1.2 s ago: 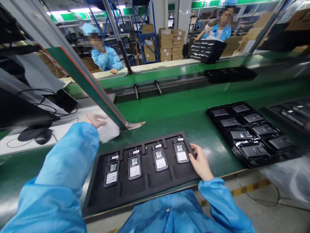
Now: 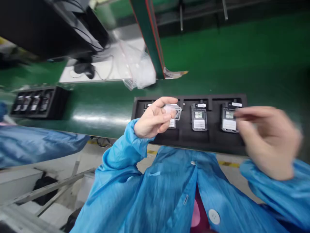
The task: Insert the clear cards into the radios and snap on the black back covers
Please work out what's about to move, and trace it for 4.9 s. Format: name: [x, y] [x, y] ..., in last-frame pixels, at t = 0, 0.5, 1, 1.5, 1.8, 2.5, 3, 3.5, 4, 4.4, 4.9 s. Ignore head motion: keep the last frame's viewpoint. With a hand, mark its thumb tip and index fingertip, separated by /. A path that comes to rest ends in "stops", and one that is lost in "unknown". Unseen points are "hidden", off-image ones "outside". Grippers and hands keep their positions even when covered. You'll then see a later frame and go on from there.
bunch of clear plastic frames: [172, 111] [196, 124] [197, 122] [215, 124] [217, 122] [217, 108] [223, 109] [222, 109] [222, 110] [223, 111] [219, 108]
clear plastic frame: hidden hidden [228, 126] [235, 129] [234, 131] [231, 113] stops
left hand: [172, 116]/[174, 101] [203, 128]/[201, 121] [206, 123]/[203, 118] [236, 131]/[229, 133] [234, 133]/[229, 133] [222, 127]/[225, 122] [227, 134]/[227, 119] [227, 133]/[227, 119] [225, 134]/[226, 120] [227, 134]/[230, 120] [225, 134]/[227, 117]
right hand: [229, 127]/[227, 118] [205, 131]/[207, 128] [230, 129]/[225, 118] [238, 132]/[237, 123] [239, 129]/[240, 130] [237, 112]/[239, 114] [237, 111]/[239, 113] [236, 113]/[238, 114] [239, 111]/[237, 114] [236, 113]/[238, 115] [243, 121]/[239, 115]

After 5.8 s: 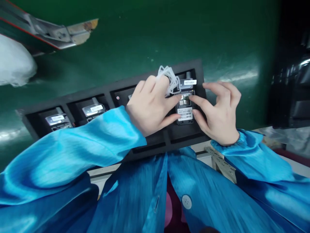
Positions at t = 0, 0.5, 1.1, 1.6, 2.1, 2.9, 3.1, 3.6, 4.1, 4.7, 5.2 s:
bunch of clear plastic frames: [168, 79] [65, 117] [46, 146] [98, 149] [90, 146] [78, 161] [74, 166] [97, 169] [97, 141] [128, 109] [136, 117]
clear plastic frame: hidden [137, 127] [123, 145] [128, 159] [129, 156] [119, 166] [120, 168] [125, 169] [136, 138] [143, 113] [144, 112]
left hand: [183, 115]/[182, 93] [49, 118]/[53, 79] [61, 158]/[85, 137] [124, 173]/[133, 158] [133, 174]/[126, 156] [107, 171]/[120, 163] [103, 182]/[115, 172] [109, 176]/[123, 163] [110, 146]/[119, 130] [134, 136]/[142, 123] [143, 144]/[143, 123]
right hand: [194, 111]/[190, 97] [169, 124]/[169, 116] [125, 149]/[133, 147] [129, 165]/[138, 158] [129, 163]/[141, 157] [123, 179]/[135, 161] [123, 173]/[136, 157] [126, 178]/[129, 158] [143, 143]/[148, 142] [147, 108]/[151, 108] [146, 106]/[151, 105]

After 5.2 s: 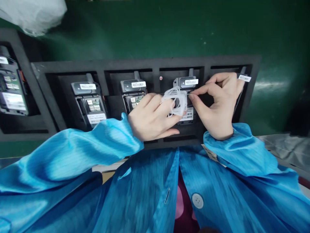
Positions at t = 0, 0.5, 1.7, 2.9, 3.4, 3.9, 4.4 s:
bunch of clear plastic frames: [174, 102] [171, 94] [170, 86] [121, 151] [117, 137] [51, 112] [112, 103]
clear plastic frame: hidden hidden hidden hidden [142, 140] [145, 102] [145, 101]
left hand: [176, 132]/[183, 110] [177, 130]/[182, 106] [183, 126]/[182, 96] [117, 189]/[137, 126] [106, 147]/[125, 109] [84, 138]/[107, 131] [132, 132]/[134, 111]
right hand: [193, 93]/[193, 93] [195, 96]/[199, 90] [194, 115]/[194, 96] [142, 146]/[144, 145] [136, 167]/[111, 164] [143, 108]/[132, 97] [147, 100]/[136, 90]

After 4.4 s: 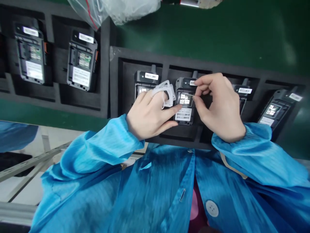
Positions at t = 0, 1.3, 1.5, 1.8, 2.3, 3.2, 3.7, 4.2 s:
bunch of clear plastic frames: [164, 94] [167, 88] [167, 91] [166, 89] [130, 77] [217, 119] [292, 169] [251, 159]
left hand: [176, 124]/[180, 105] [183, 124]/[180, 95] [181, 127]/[180, 99] [182, 124]/[180, 95] [154, 105]/[158, 81] [220, 149]/[212, 123] [273, 198]/[296, 150] [244, 187]/[268, 127]
right hand: [199, 98]/[195, 86] [196, 115]/[194, 96] [195, 116]/[194, 98] [193, 114]/[193, 97] [175, 147]/[178, 136] unknown

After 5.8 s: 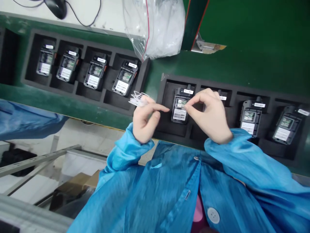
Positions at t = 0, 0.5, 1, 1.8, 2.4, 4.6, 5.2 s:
bunch of clear plastic frames: [139, 100] [161, 103] [163, 104] [165, 97] [166, 95] [268, 124] [261, 115]
left hand: [160, 113]/[168, 110] [170, 118]/[178, 107] [170, 119]/[179, 108] [175, 113]/[178, 99] [172, 109]/[177, 99] [268, 144]/[265, 137] [265, 143]/[262, 130]
right hand: [187, 106]/[190, 108] [187, 101]/[190, 103] [190, 101]/[190, 98] [193, 114]/[188, 101] [194, 113]/[186, 100] unknown

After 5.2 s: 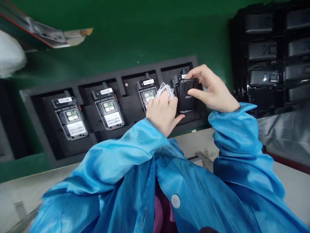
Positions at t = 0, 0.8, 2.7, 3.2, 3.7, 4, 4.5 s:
bunch of clear plastic frames: [165, 91] [166, 91] [124, 98] [129, 97] [127, 97] [123, 102] [127, 105]
black back cover: hidden hidden [265, 77] [242, 73] [191, 64] [214, 90] [182, 94]
left hand: [181, 115]/[173, 104] [181, 114]/[173, 104] [146, 120]/[139, 109] [150, 119]/[142, 108] [148, 121]/[141, 107] [142, 123]/[138, 112] [141, 123]/[138, 113]
right hand: [187, 90]/[185, 76] [184, 93]/[183, 83] [267, 77]/[282, 78] unknown

